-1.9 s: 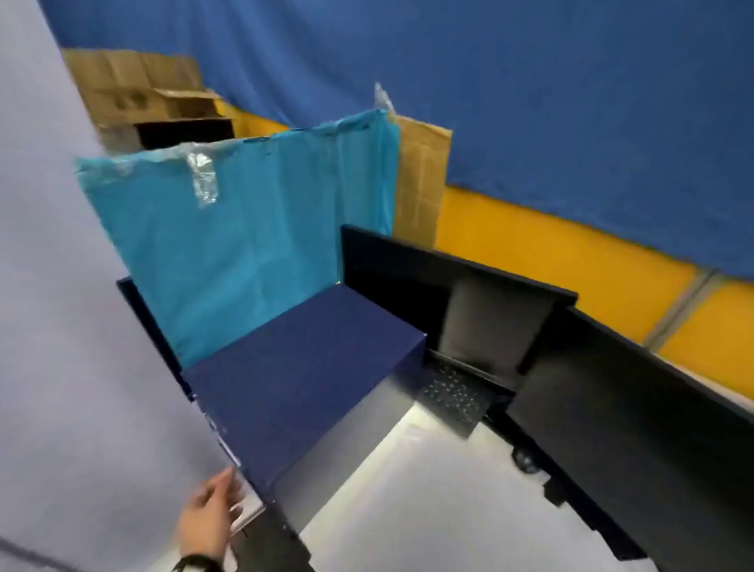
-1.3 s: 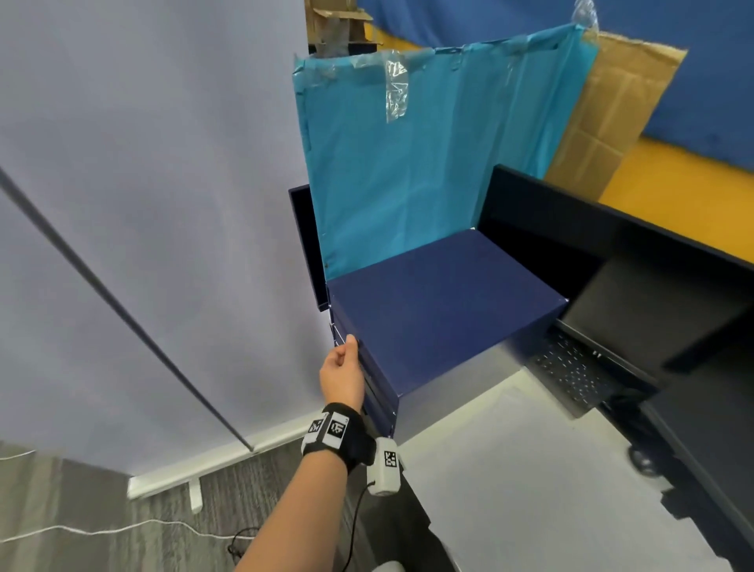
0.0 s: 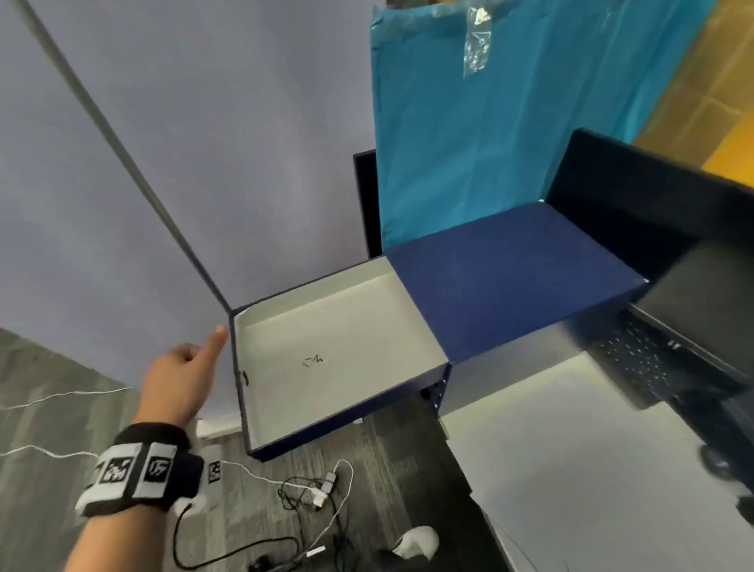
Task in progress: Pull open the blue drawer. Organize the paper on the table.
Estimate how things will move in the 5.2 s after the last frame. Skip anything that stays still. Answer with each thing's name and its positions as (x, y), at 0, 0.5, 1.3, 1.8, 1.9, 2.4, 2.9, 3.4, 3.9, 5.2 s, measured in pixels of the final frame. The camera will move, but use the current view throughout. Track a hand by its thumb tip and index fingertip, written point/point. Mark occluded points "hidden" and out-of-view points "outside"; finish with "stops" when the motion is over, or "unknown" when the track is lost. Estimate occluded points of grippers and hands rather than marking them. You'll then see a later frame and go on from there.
stack of white paper sheets: (595, 484) (595, 484) outside outside outside outside outside outside (596, 571) (593, 566)

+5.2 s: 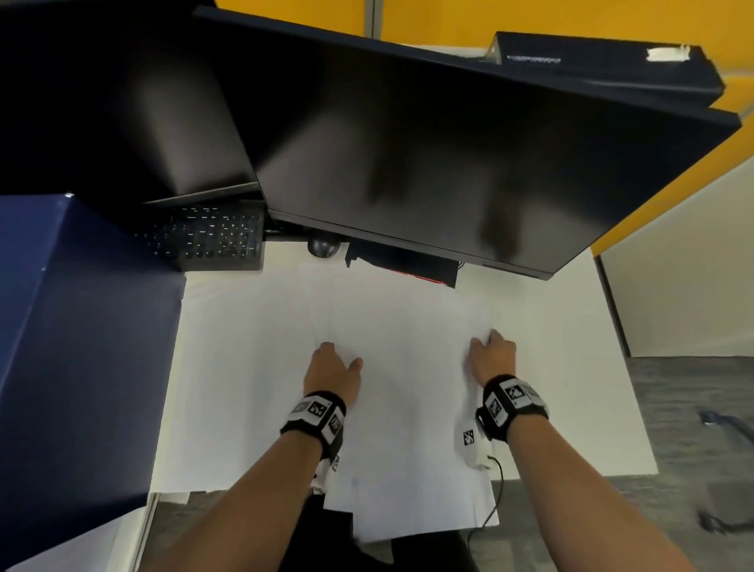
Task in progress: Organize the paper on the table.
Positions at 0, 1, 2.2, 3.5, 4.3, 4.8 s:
left hand: (360, 357)/(330, 344) (246, 365)/(182, 369) (293, 336)/(285, 331) (293, 402)/(284, 413) (254, 346)/(238, 362) (253, 385)/(256, 412)
right hand: (476, 340)/(484, 341) (458, 359)/(493, 350) (433, 334)/(469, 331) (426, 385)/(440, 383) (404, 329)/(413, 333) (402, 367)/(413, 383)

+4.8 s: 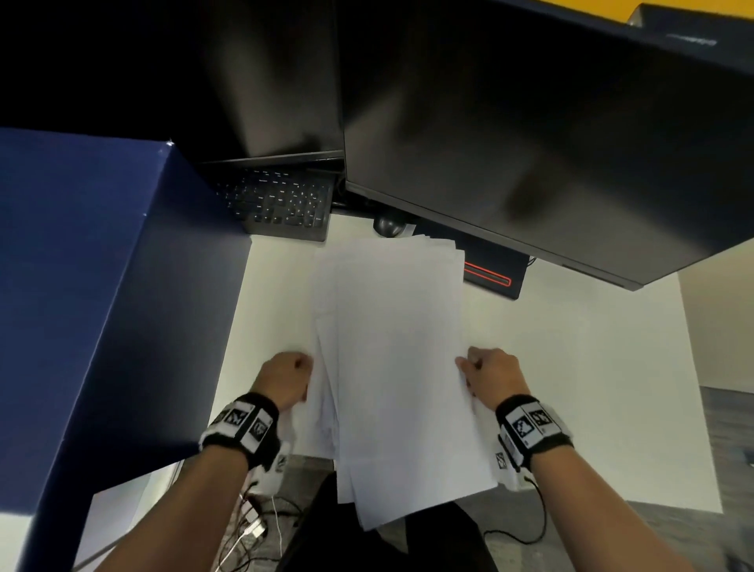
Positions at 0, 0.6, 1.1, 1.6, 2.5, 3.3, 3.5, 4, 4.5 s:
stack of white paper sheets: (397, 375) (390, 374) (384, 358) (373, 350) (385, 331) (471, 249) (450, 289) (445, 299) (449, 303)
left hand: (310, 355)/(311, 382) (313, 333)/(319, 345) (323, 306)/(320, 306) (340, 305)/(298, 302) (325, 358)/(328, 331) (379, 285)/(337, 305) (381, 294)/(372, 260) (388, 308)/(376, 283) (388, 306)/(378, 274)
right hand: (460, 359)/(472, 377) (456, 321)/(456, 327) (448, 292)/(453, 302) (435, 316)/(455, 326) (427, 353)/(429, 321) (512, 305)/(533, 274) (496, 307)/(520, 271) (492, 322)/(510, 276) (500, 322)/(516, 287)

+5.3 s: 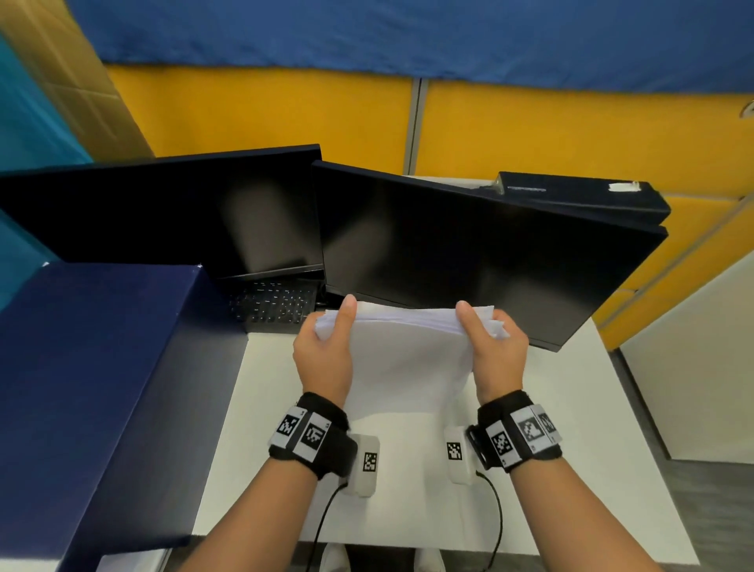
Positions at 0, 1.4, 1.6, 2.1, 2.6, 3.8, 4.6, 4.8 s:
stack of white paper sheets: (406, 354) (357, 292) (378, 288) (406, 342) (414, 358) (415, 368) (413, 346) (415, 364)
left hand: (346, 299)/(345, 324) (311, 304)/(306, 302) (332, 315)/(323, 308) (334, 348)/(324, 331) (347, 367)/(338, 358) (334, 345)/(336, 354) (345, 347)/(341, 338) (349, 373)/(345, 348)
right hand: (462, 306)/(469, 327) (463, 353)/(461, 339) (457, 339)/(463, 315) (479, 360)/(482, 340) (480, 374)/(484, 363) (488, 356)/(487, 363) (478, 362)/(485, 354) (478, 380)/(484, 361)

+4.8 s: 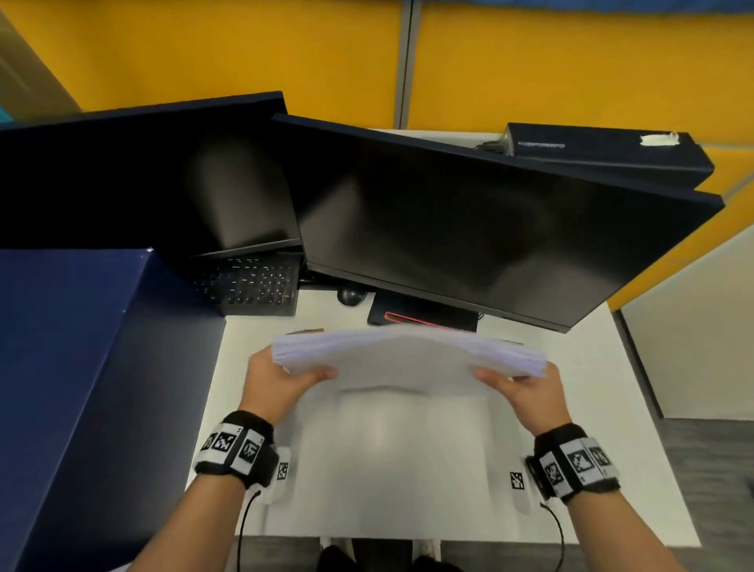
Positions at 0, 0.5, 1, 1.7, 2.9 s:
stack of white paper sheets: (406, 357) (401, 371) (407, 366) (403, 331) (423, 365)
left hand: (331, 369)/(326, 342) (335, 374)/(323, 365) (339, 361)/(324, 343) (345, 345)/(268, 267) (373, 349)/(360, 325)
right hand: (477, 373)/(485, 352) (465, 376)/(475, 362) (500, 338)/(494, 356) (453, 339)/(456, 329) (471, 376)/(482, 333)

